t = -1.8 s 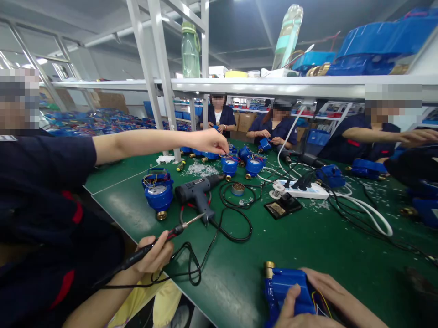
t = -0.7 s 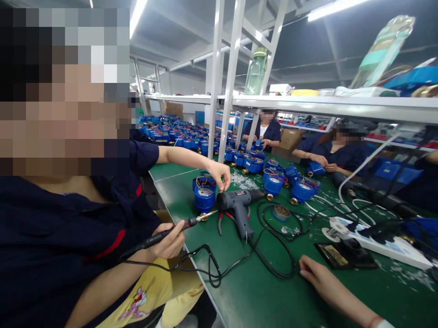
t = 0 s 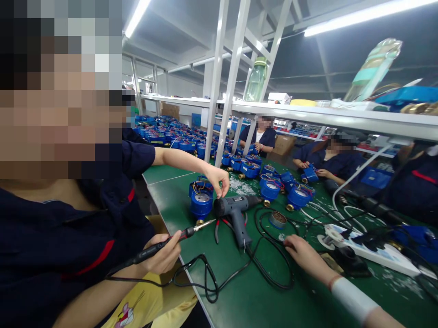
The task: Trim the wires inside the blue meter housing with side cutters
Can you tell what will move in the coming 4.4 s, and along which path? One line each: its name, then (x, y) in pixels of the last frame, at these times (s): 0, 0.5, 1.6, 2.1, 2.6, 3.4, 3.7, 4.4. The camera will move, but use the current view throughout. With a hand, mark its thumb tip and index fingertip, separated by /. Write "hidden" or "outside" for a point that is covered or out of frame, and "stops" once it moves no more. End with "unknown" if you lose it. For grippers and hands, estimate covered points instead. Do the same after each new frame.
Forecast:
left hand: (258, 224)/(267, 232) (231, 158)/(238, 168) outside unknown
right hand: (283, 247)/(285, 248) (249, 229)/(248, 223) unknown

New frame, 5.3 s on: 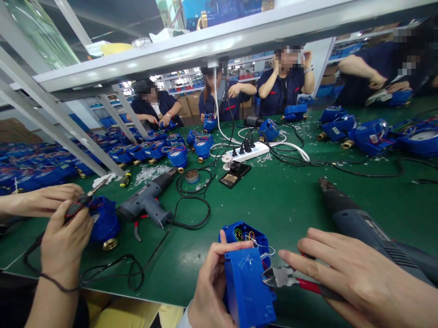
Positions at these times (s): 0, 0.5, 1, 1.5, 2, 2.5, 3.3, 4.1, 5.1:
blue water meter housing with wired cover: (246, 273) (248, 276) (244, 277) (250, 282) (262, 282) (266, 276) (263, 277) (260, 273) (261, 280)
red-handled side cutters: (297, 280) (301, 284) (296, 277) (291, 270) (311, 273) (324, 287) (315, 284) (341, 270) (311, 283)
left hand: outside/(242, 251) outside/(240, 243) outside/(227, 248) outside/(232, 268) (273, 295)/(258, 274) (274, 289)/(254, 273) (278, 292)/(257, 274) (276, 289)/(254, 272) (268, 278)/(246, 270)
right hand: (326, 272)/(283, 259) (327, 283)/(287, 265) unknown

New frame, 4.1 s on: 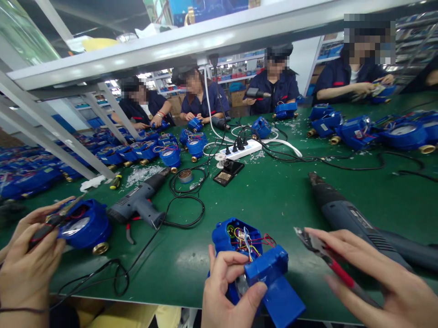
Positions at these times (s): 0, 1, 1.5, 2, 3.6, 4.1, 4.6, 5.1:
blue water meter housing with wired cover: (252, 267) (253, 273) (249, 264) (247, 258) (244, 253) stops
red-handled side cutters: (327, 258) (300, 272) (340, 251) hidden hidden hidden hidden (302, 293)
left hand: (267, 281)/(247, 266) (259, 270)/(238, 265) (260, 275)/(240, 272) (257, 281)/(256, 286) (252, 281)/(256, 283) (250, 281)/(254, 288) stops
right hand: (329, 268)/(307, 237) (320, 273)/(286, 253) (335, 271)/(323, 235) unknown

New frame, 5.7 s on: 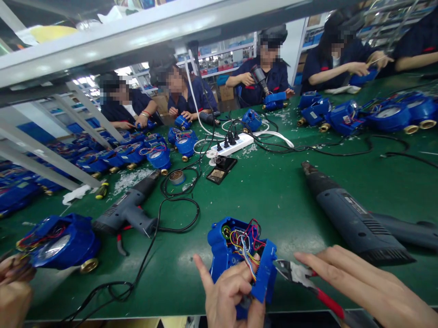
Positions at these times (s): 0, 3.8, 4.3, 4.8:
red-handled side cutters: (311, 281) hidden hidden (303, 283)

